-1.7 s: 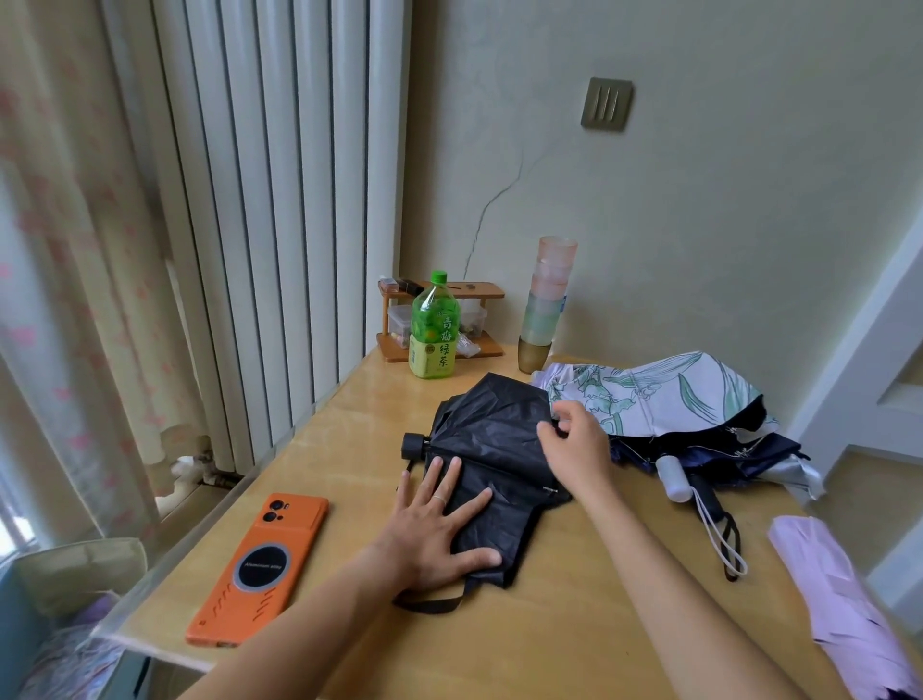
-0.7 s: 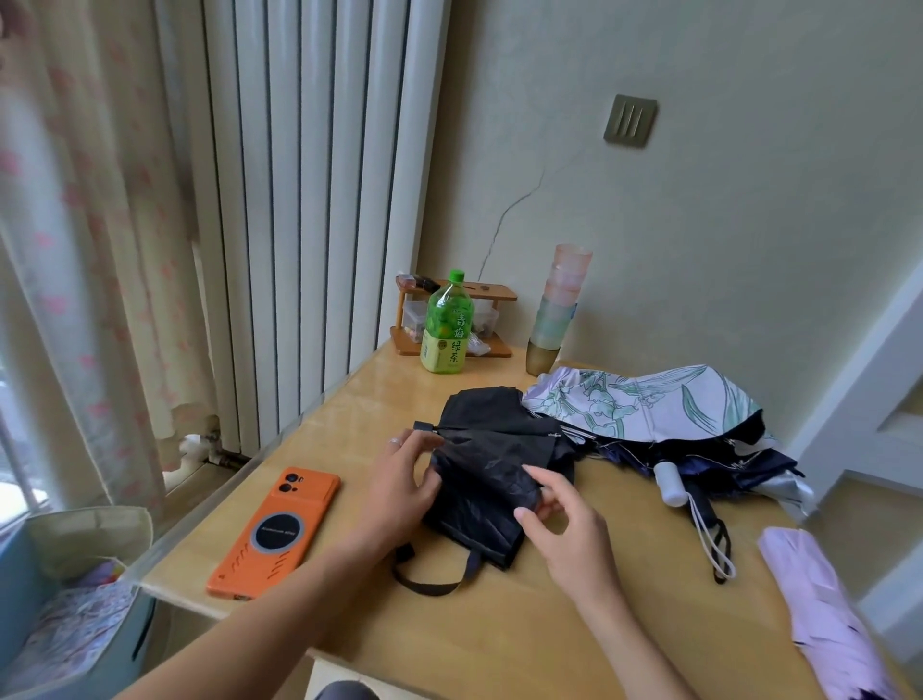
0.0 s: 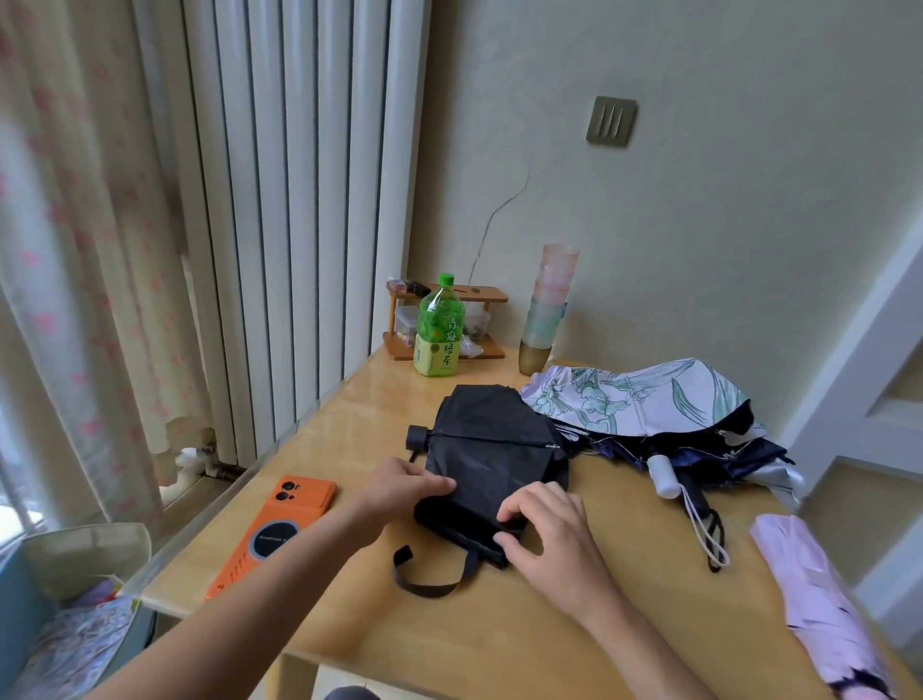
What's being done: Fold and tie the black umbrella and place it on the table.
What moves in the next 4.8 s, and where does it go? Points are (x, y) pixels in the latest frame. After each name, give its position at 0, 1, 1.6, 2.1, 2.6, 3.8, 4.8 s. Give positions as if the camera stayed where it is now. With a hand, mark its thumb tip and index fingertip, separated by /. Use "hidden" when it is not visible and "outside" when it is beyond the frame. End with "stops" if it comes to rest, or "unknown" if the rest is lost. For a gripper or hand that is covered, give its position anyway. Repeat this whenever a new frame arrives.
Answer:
left hand: (457, 482)/(440, 496) (433, 510)/(405, 502) (499, 522)/(505, 475) (504, 537)/(501, 480) (502, 535)/(500, 479) (439, 466)/(448, 441) (441, 487)/(439, 479)
right hand: (504, 537)/(507, 527) (482, 557)/(471, 548) (483, 569)/(473, 562) (528, 422)/(529, 399) (507, 408)/(529, 392) (532, 502)/(528, 499) (537, 524)/(529, 513)

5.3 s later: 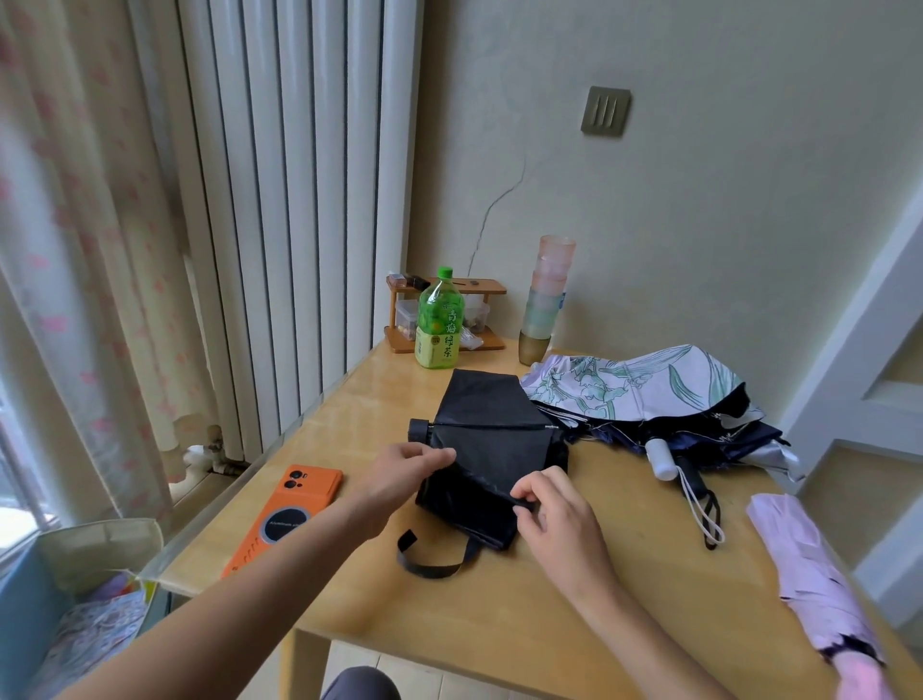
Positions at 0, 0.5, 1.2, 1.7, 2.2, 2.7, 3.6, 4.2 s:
left hand: (453, 448)/(442, 475) (441, 462)/(439, 463) (444, 480)/(432, 486) (425, 497)/(417, 501) (507, 497)/(505, 451) (506, 521)/(501, 460) (479, 492)/(487, 473) (437, 453)/(456, 444)
right hand: (523, 512)/(516, 501) (530, 506)/(529, 507) (531, 493)/(538, 508) (504, 533)/(536, 546) (498, 543)/(520, 554) (523, 426)/(527, 415) (513, 424)/(517, 404) (513, 512)/(505, 503)

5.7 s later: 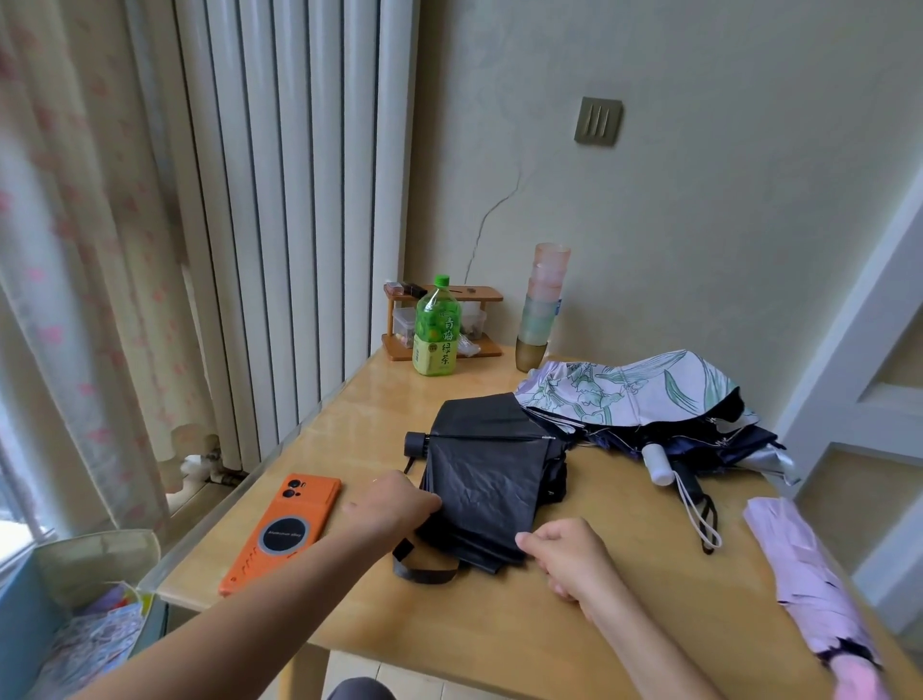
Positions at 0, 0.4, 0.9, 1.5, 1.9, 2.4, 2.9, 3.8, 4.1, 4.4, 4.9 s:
left hand: (434, 503)/(417, 511) (500, 487)/(506, 448) (508, 537)/(500, 463) (509, 536)/(499, 467) (509, 534)/(499, 464) (484, 496)/(469, 486) (439, 433)/(435, 472) (446, 486)/(428, 511) (436, 495)/(416, 510) (439, 498)/(425, 488) (506, 514)/(505, 463)
right hand: (522, 539)/(546, 555) (521, 543)/(534, 552) (505, 480)/(497, 475) (532, 419)/(533, 411) (504, 395)/(514, 402) (506, 461)/(522, 477) (515, 500)/(529, 535) (520, 522)/(546, 538) (517, 525)/(540, 545) (512, 540)/(532, 555) (510, 547)/(533, 551)

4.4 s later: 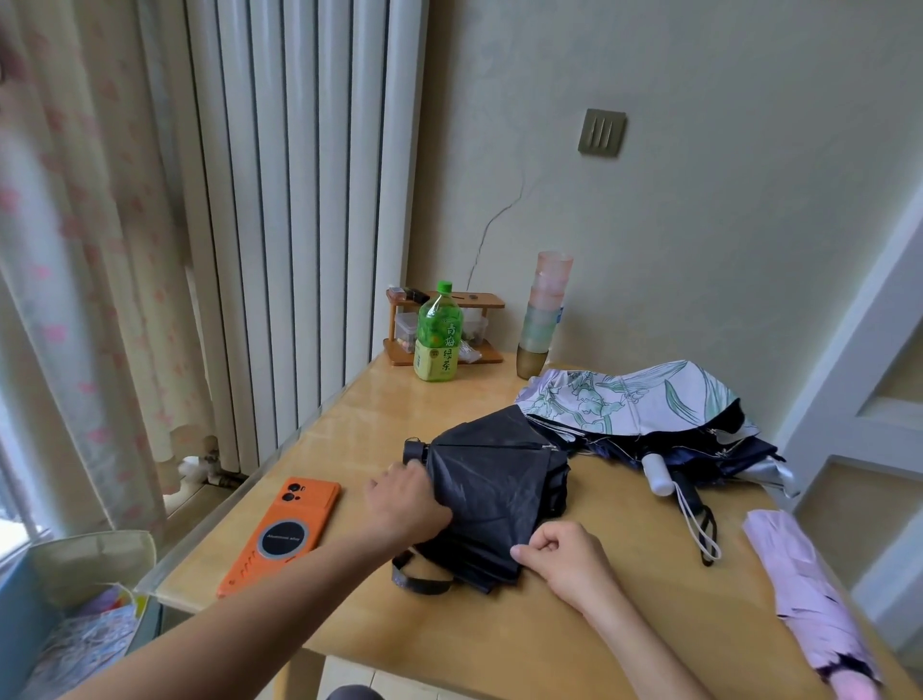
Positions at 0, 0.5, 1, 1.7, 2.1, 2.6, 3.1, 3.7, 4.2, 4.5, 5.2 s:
black folding umbrella: (490, 488) (490, 487) (489, 487) (490, 477) (486, 495) (487, 502) (485, 502) (484, 503) (484, 504) (483, 505) (489, 510)
left hand: (438, 505)/(425, 493) (505, 522)/(506, 470) (509, 548)/(508, 476) (509, 546)/(506, 473) (494, 509)/(476, 480) (456, 460)/(447, 489) (458, 463)/(439, 478) (452, 464)/(445, 481) (458, 476)/(440, 488) (450, 508)/(429, 506) (507, 518)/(501, 462)
right hand: (511, 548)/(531, 564) (509, 554)/(532, 559) (522, 435)/(523, 425) (505, 392)/(501, 378) (517, 474)/(511, 450) (516, 529)/(498, 502) (525, 527)/(542, 491) (539, 522)/(534, 495) (536, 521)/(547, 498) (532, 530)/(547, 513) (525, 559)/(544, 567)

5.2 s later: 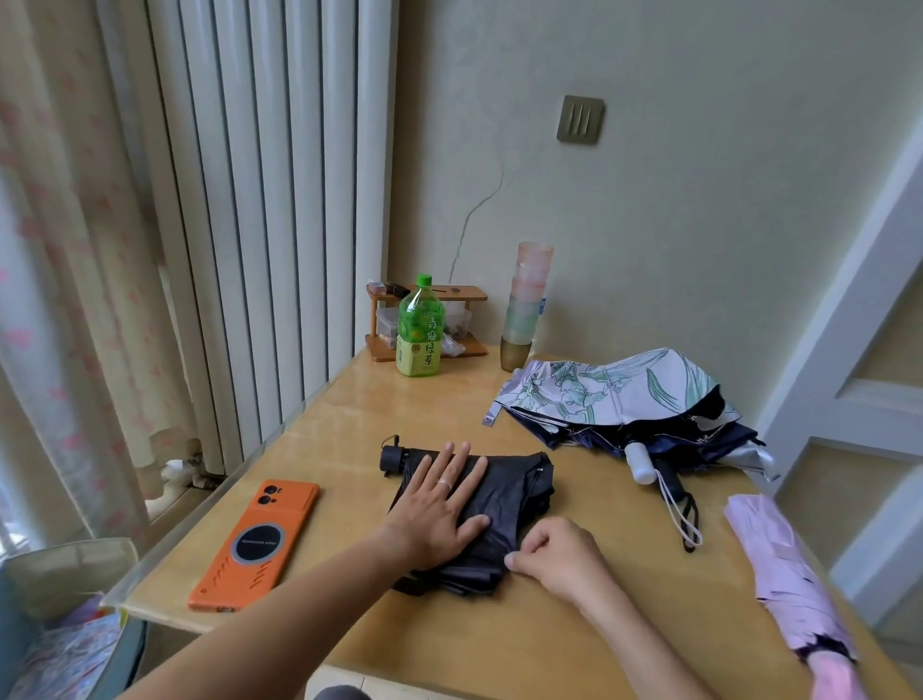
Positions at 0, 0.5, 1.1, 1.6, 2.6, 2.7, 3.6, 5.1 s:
left hand: (488, 513)/(482, 456) (495, 527)/(464, 448) (491, 531)/(449, 450) (478, 524)/(438, 458) (360, 512)/(364, 526) (380, 534)/(372, 548) (429, 506)/(423, 526) (448, 514)/(463, 484)
right hand: (507, 553)/(527, 561) (483, 445)/(474, 436) (464, 468)/(476, 447) (461, 476)/(473, 453) (448, 479)/(467, 505) (450, 475)/(468, 505) (477, 464)/(499, 492) (480, 475)/(473, 492)

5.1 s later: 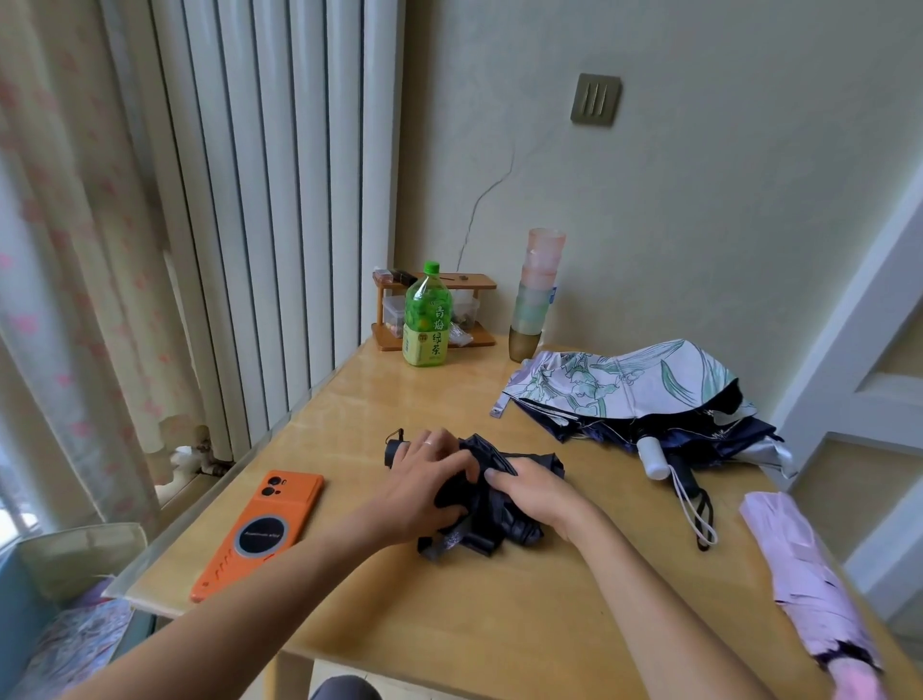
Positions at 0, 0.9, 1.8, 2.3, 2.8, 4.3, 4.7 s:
black folding umbrella: (476, 488) (474, 487) (473, 487) (473, 501) (469, 504) (469, 508) (476, 478)
left hand: (454, 509)/(470, 478) (456, 539)/(449, 532) (433, 531)/(450, 512) (414, 443)/(435, 446) (447, 478)/(447, 447) (441, 469)/(452, 447) (471, 461)/(456, 441)
right hand: (488, 469)/(481, 486) (489, 459)/(489, 481) (476, 457)/(501, 479) (428, 546)/(451, 520) (468, 476)/(465, 493) (488, 497)/(510, 488) (493, 460)/(513, 440)

